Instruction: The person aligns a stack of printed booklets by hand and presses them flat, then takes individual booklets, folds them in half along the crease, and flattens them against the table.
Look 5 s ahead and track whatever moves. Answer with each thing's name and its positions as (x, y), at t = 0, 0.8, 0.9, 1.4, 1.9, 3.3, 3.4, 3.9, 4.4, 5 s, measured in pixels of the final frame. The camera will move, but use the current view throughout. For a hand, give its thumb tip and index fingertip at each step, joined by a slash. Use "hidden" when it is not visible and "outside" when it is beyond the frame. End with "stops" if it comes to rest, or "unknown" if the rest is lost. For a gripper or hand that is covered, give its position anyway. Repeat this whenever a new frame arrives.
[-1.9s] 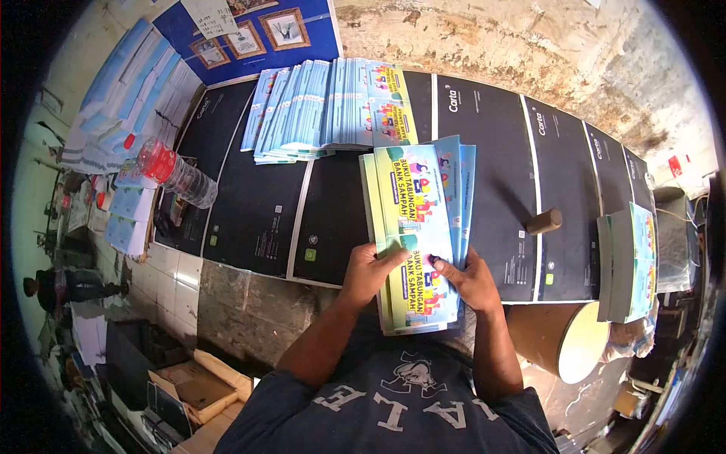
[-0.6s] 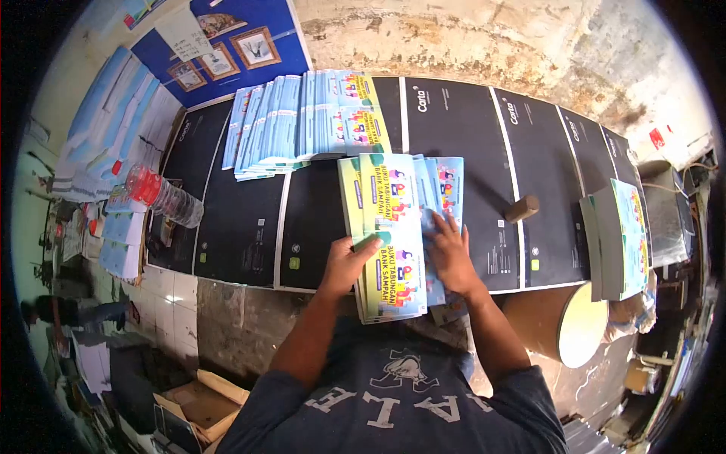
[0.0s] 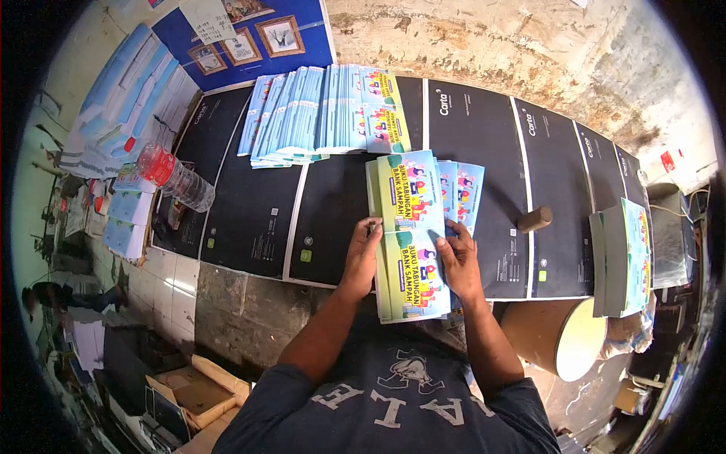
stack of printed blue and yellow booklets: (411, 236) (380, 239) (380, 238) (380, 241) (381, 237) (375, 227) (375, 224) (398, 229) (397, 231) (408, 230)
left hand: (378, 226)/(384, 223) (341, 244)/(350, 243) (350, 244)/(355, 240) (354, 244)/(359, 240) (353, 242)/(357, 239) (339, 240)/(343, 217) (355, 236)/(340, 201) (330, 235)/(317, 207) (363, 235)/(351, 207) (366, 228)/(369, 210)
right hand: (436, 242)/(435, 245) (444, 233)/(447, 226) (413, 241)/(421, 233) (398, 249)/(411, 254) (395, 256)/(410, 255) (421, 245)/(430, 236) (418, 241)/(429, 222) (422, 239)/(426, 243) (414, 241)/(416, 241) (415, 245)/(417, 237)

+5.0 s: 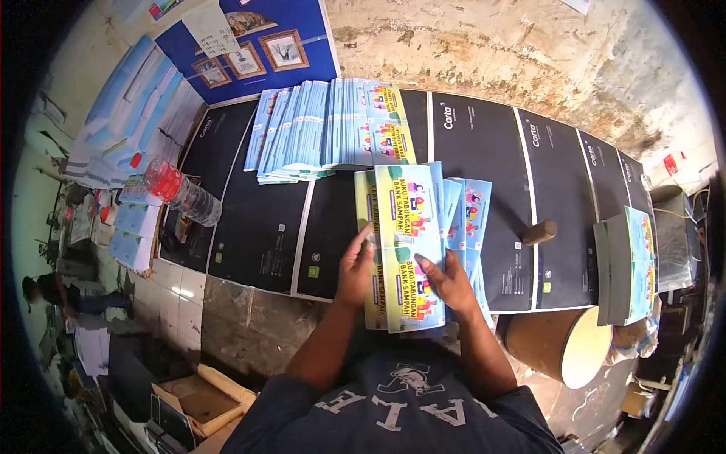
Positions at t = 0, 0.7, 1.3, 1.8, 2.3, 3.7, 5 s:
left hand: (373, 245)/(375, 227) (335, 255)/(344, 256) (317, 255)/(330, 255) (385, 262)/(389, 258) (361, 259)/(367, 257) (380, 257)/(388, 259) (398, 265)/(402, 261)

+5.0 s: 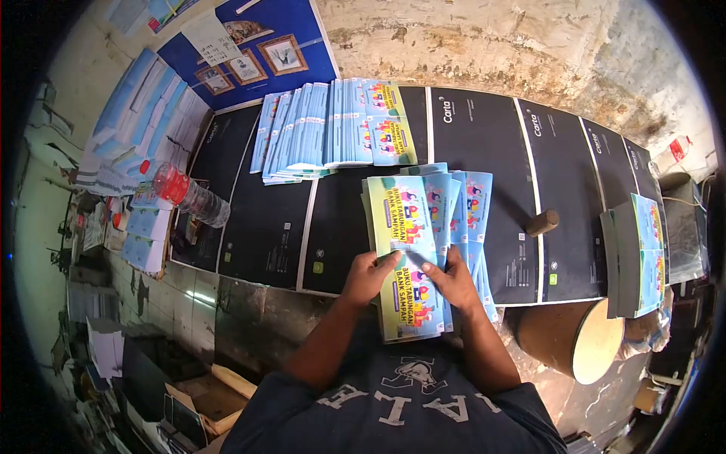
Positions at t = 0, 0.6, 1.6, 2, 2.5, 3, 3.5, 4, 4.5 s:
stack of printed blue and yellow booklets: (415, 252) (419, 248) (415, 248) (400, 247) (410, 250) stops
left hand: (398, 258)/(402, 254) (395, 250)/(396, 252) (348, 250)/(334, 212) (375, 256)/(346, 216) (364, 239)/(372, 230) (325, 248)/(336, 240) (353, 248)/(361, 244) (369, 242)/(375, 236) (392, 256)/(399, 254)

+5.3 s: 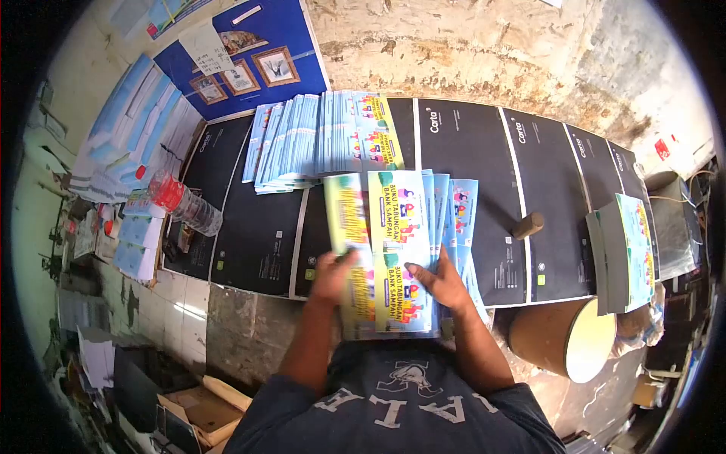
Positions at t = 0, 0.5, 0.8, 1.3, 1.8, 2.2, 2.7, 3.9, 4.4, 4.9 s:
stack of printed blue and yellow booklets: (404, 253) (403, 253) (405, 252) (405, 252) (409, 255) (412, 256) (412, 252) (403, 256) (400, 255) (359, 257)
left hand: (353, 252)/(359, 250) (334, 248)/(337, 242) (369, 245)/(383, 247) (372, 249)/(386, 252) (296, 257)/(308, 245) (318, 247)/(331, 248) (296, 251)/(304, 240) (300, 247)/(298, 229) (344, 256)/(334, 236) (349, 259)/(338, 234)
right hand: (410, 269)/(422, 240) (417, 260)/(422, 240) (418, 259)/(422, 243) (419, 259)/(421, 243) (417, 272)/(424, 242) (414, 269)/(423, 240) (414, 269)/(422, 241) (409, 277)/(420, 243) (487, 233)/(506, 215) (360, 242)/(379, 215)

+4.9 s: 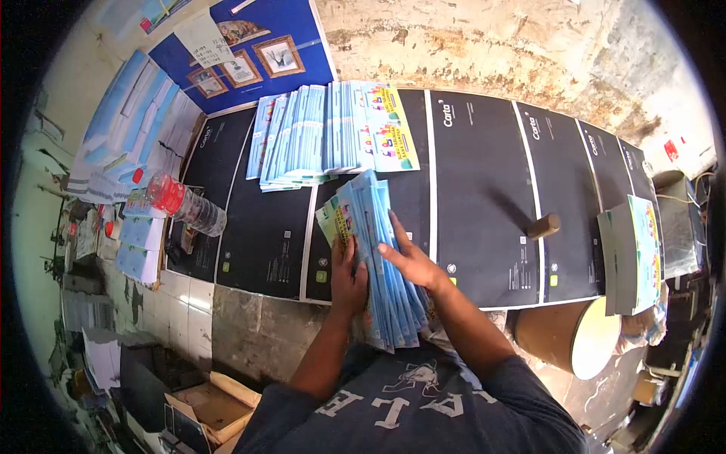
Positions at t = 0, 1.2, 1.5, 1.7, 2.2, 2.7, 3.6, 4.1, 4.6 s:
stack of printed blue and yellow booklets: (374, 261) (366, 259) (366, 266) (375, 247) (413, 254) (419, 262) (426, 274) (433, 272) (404, 262)
left hand: (363, 263)/(351, 236) (338, 299)/(331, 303) (393, 323)/(386, 311) (412, 322)/(409, 306) (401, 278)/(405, 222) (403, 286)/(415, 230) (415, 290)/(414, 254) (417, 282)/(405, 271) (344, 282)/(332, 229)
right hand: (377, 247)/(394, 215) (381, 280)/(415, 246) (377, 298)/(396, 253) (422, 289)/(428, 235) (440, 264)/(434, 222) (456, 290)/(443, 236) (439, 301)/(449, 253) (467, 286)/(471, 261) (474, 286)/(474, 252)

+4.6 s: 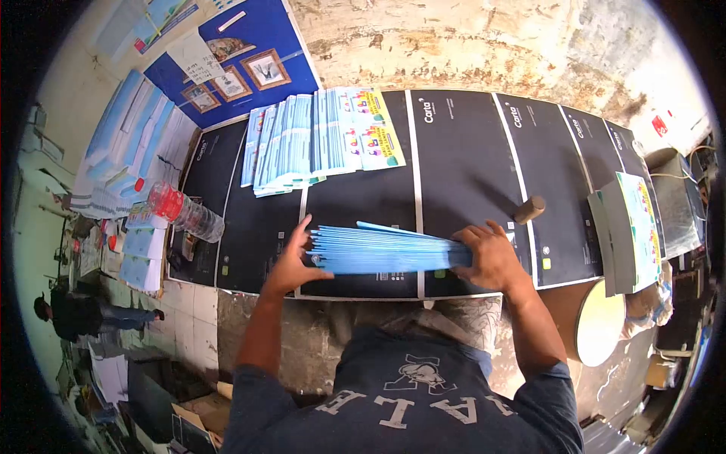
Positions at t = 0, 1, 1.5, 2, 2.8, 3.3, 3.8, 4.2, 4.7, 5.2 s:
stack of printed blue and yellow booklets: (388, 250) (443, 246) (437, 219) (438, 249) (438, 248) (423, 249) (423, 257) (429, 255) (432, 252) (427, 248)
left hand: (334, 274)/(320, 224) (380, 265)/(367, 234) (376, 230)/(367, 213) (380, 279)/(362, 228) (383, 265)/(383, 244) (373, 265)/(370, 252) (359, 265)/(352, 249) (371, 266)/(359, 247) (366, 262)/(361, 254) (359, 264)/(356, 258)
right hand: (459, 269)/(456, 236) (539, 217)/(501, 197) (497, 268)/(499, 212) (493, 266)/(505, 226) (403, 271)/(416, 208) (445, 262)/(432, 223) (493, 272)/(486, 225) (495, 275)/(505, 238) (493, 267)/(503, 246) (485, 276)/(503, 246)

